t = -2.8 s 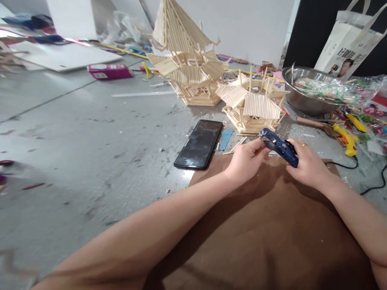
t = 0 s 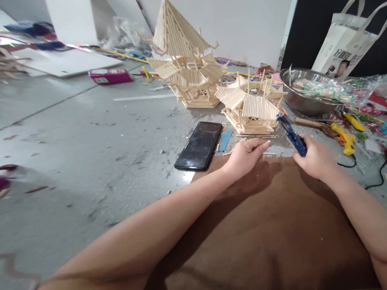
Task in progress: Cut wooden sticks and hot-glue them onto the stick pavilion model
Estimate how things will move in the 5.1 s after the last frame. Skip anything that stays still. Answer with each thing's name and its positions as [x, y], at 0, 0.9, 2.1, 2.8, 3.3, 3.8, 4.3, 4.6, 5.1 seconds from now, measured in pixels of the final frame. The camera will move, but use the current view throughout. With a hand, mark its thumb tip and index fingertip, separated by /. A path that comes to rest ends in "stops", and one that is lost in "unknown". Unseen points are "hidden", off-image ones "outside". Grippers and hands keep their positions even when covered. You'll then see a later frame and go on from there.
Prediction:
blue pipe cutter: [294, 138] [295, 141] [294, 142] [317, 131] [294, 143] [281, 150] stops
short wooden stick: [266, 143] [239, 116] [239, 113] [275, 151] [277, 159] [268, 146] stops
left hand: [269, 144]/[268, 152] [240, 119]/[238, 123] [242, 113]/[242, 121] [271, 154]/[271, 158] [275, 163]/[278, 166] [261, 153]/[271, 151] [262, 153]/[265, 160] [263, 153]/[263, 162] [266, 152]/[263, 163]
right hand: [295, 152]/[295, 142] [298, 151]/[303, 143] [297, 152]/[302, 144] [295, 145]/[296, 138] [283, 158]/[282, 151] [288, 162]/[282, 144] [287, 162]/[282, 146] [288, 161]/[283, 147] [288, 161]/[287, 150]

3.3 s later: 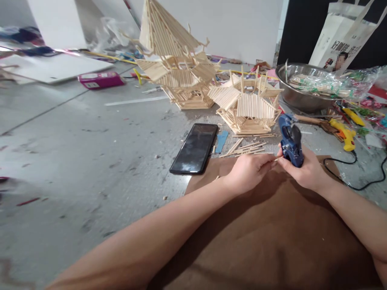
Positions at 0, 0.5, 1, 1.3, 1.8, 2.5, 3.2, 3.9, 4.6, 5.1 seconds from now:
blue pipe cutter: [291, 142] [279, 149] stops
short wooden stick: [275, 160] [266, 146] [263, 147] [262, 147] [263, 148] [260, 146] [261, 146] [265, 151] stops
left hand: [273, 163]/[276, 166] [259, 154]/[269, 151] [259, 154]/[263, 161] [260, 153]/[260, 163] [263, 153]/[261, 164] [259, 151]/[262, 159] [259, 150]/[267, 151] [268, 154]/[261, 168] [266, 154]/[257, 167] [267, 153]/[257, 167]
right hand: [281, 158]/[280, 151] [287, 161]/[280, 143] [286, 162]/[280, 145] [286, 161]/[281, 146] [287, 160]/[285, 149] [285, 163]/[279, 146] stops

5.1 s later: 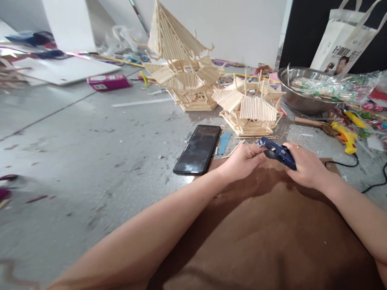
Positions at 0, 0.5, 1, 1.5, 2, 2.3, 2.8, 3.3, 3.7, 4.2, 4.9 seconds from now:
blue pipe cutter: [280, 153] [280, 153] [279, 153] [277, 151] [277, 151] [278, 153] [280, 153] [280, 153] [280, 153] [279, 153] [299, 134]
short wooden stick: [266, 151] [266, 151] [265, 153] [260, 151] [260, 148] [262, 149] [267, 153] [266, 152] [265, 151] [264, 152] [257, 136]
left hand: [269, 154]/[259, 168] [269, 155]/[259, 168] [269, 153]/[259, 166] [267, 152]/[263, 159] [260, 151]/[264, 155] [263, 152]/[266, 157] [270, 155]/[261, 170] [269, 156]/[258, 170] [270, 155]/[258, 168] [270, 154]/[261, 166] [260, 138]/[262, 143]
right hand: [288, 166]/[281, 151] [287, 166]/[283, 152] [288, 165]/[286, 157] [286, 165]/[283, 153] [287, 169]/[278, 149] [286, 167]/[278, 148] [288, 164]/[281, 148] [288, 164]/[283, 150] [289, 166]/[283, 153] [288, 165]/[285, 156] [299, 144]/[306, 137]

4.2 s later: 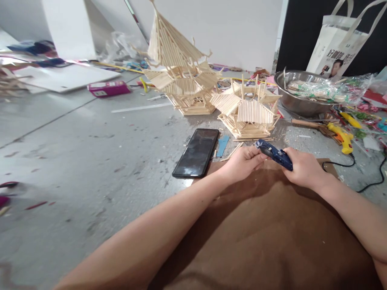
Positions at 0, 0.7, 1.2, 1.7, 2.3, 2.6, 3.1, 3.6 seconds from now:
blue pipe cutter: [276, 155] [296, 135] [292, 142] [292, 143] [290, 144] [290, 144] [290, 144] [292, 147]
short wooden stick: [262, 154] [254, 138] [233, 122] [235, 118] [237, 115] stops
left hand: [267, 156]/[258, 168] [257, 140]/[260, 145] [236, 122]/[235, 130] [237, 120]/[239, 127] [238, 117]/[238, 124] stops
right hand: [286, 167]/[283, 157] [297, 145]/[304, 138] [296, 151]/[300, 144] [295, 152]/[299, 145] [295, 152]/[298, 146] [295, 152]/[299, 147] [295, 153]/[299, 147] [287, 153]/[298, 143]

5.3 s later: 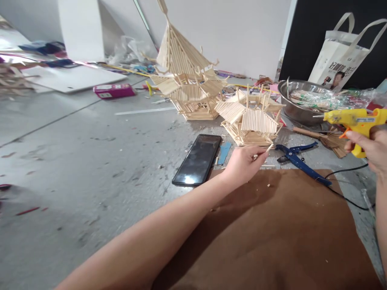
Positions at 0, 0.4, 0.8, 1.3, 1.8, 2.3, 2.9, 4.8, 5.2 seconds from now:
short wooden stick: [268, 150] [269, 150] [263, 141] [260, 138] [263, 142] [264, 144] [264, 144] [257, 137] [258, 137]
yellow hot glue gun: hidden [331, 136] [290, 118] [257, 112] [245, 117] [243, 116] [243, 116] hidden hidden
left hand: [267, 153]/[266, 160] [266, 154]/[267, 159] [260, 146]/[259, 153] [257, 143]/[259, 151] [263, 149]/[263, 155] [263, 149]/[263, 156] [263, 149]/[263, 156] [257, 142]/[258, 149] [256, 142]/[258, 149]

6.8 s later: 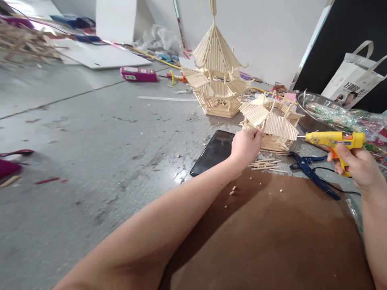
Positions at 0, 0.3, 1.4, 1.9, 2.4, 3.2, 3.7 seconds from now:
right hand: [338, 145]/[332, 149] [336, 147]/[332, 151] [332, 149]/[326, 152] [331, 150]/[325, 151] [332, 151]/[326, 153] [331, 152]/[325, 158] [330, 151]/[324, 158]

